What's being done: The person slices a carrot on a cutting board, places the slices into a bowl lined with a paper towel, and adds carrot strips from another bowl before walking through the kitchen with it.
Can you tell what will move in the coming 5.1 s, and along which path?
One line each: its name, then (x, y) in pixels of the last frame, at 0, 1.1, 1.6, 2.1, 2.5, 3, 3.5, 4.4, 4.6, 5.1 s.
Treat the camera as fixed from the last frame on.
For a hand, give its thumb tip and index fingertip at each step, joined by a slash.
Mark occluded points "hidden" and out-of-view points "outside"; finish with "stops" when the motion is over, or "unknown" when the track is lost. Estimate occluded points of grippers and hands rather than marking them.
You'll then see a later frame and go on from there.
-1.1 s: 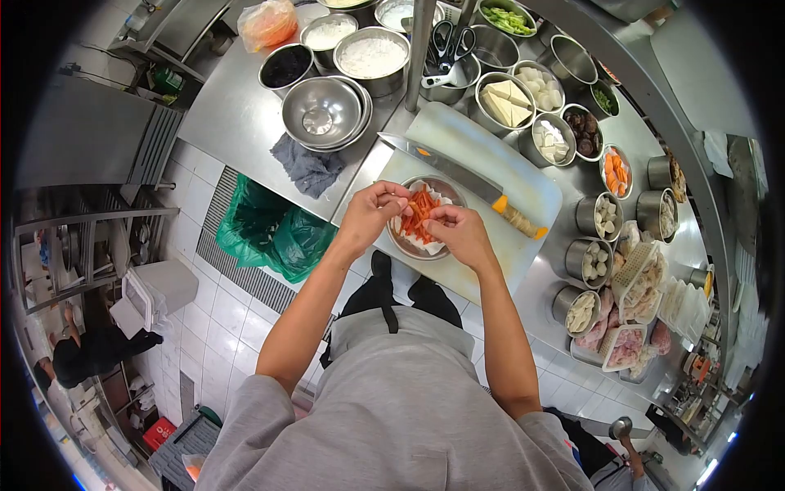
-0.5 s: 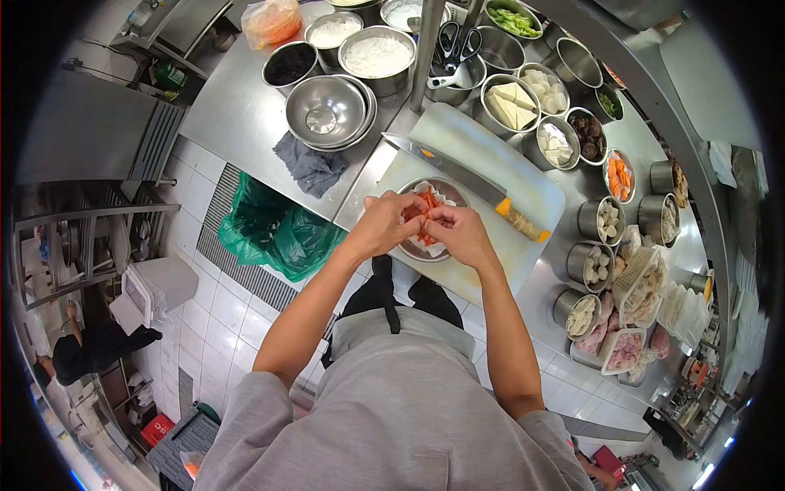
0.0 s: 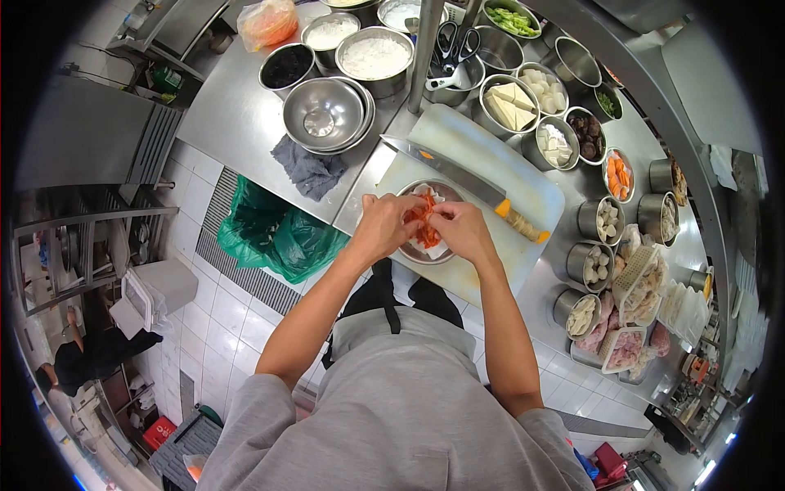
small steel bowl: (430, 221) (436, 225) (442, 222) (444, 224) (448, 224) (447, 215) (451, 220) (465, 222) (467, 226) (482, 213)
white paper towel: (429, 223) (440, 219) (446, 216) (443, 218) (443, 223) (428, 220) (446, 222) (456, 219) (456, 226) (473, 216)
bunch of carrot strips: (424, 221) (428, 225) (431, 222) (432, 226) (436, 226) (418, 223) (431, 227) (448, 229) (449, 235) (464, 221)
left hand: (420, 222)/(422, 215) (410, 244)/(400, 238) (421, 250)/(410, 249) (423, 253)/(413, 249) (427, 251)/(417, 249) (429, 248)/(418, 245) (427, 248)/(419, 243) (440, 251)/(433, 245) (444, 254)/(435, 249) (455, 242)/(446, 239)
right hand: (431, 218)/(431, 218) (450, 237)/(454, 222) (440, 244)/(444, 229) (454, 226)/(453, 217) (459, 212)/(463, 205) (431, 235)/(441, 214) (454, 222)/(455, 211) (464, 211)/(465, 209) (462, 210)/(465, 211) (488, 211)/(489, 200)

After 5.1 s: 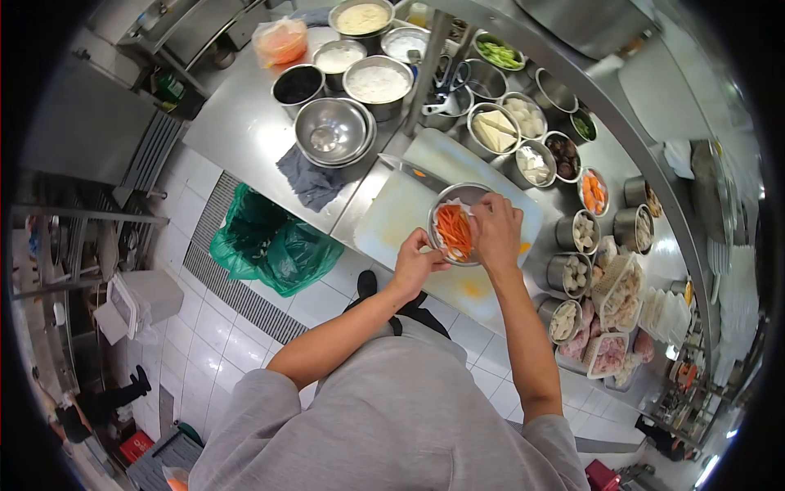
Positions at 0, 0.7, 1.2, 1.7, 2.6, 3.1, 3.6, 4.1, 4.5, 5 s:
small steel bowl: (469, 223) (502, 237) (479, 263) (504, 328) (533, 479) outside outside outside outside outside
white paper towel: (461, 225) (498, 237) (482, 258) (501, 321) (538, 477) outside outside outside outside outside
bunch of carrot strips: (453, 230) (485, 246) (463, 268) (487, 328) (530, 474) (546, 490) outside outside outside outside
left hand: (445, 249)/(436, 245) (475, 259)/(465, 254) (448, 279)/(439, 271) (471, 335)/(466, 327) (522, 475)/(524, 470) (543, 489)/(546, 486) outside outside outside outside/(617, 490)
right hand: (474, 220)/(476, 210) (507, 240)/(515, 215) (501, 254)/(502, 245) (505, 322)/(510, 319) (529, 480)/(530, 479) outside outside outside outside outside

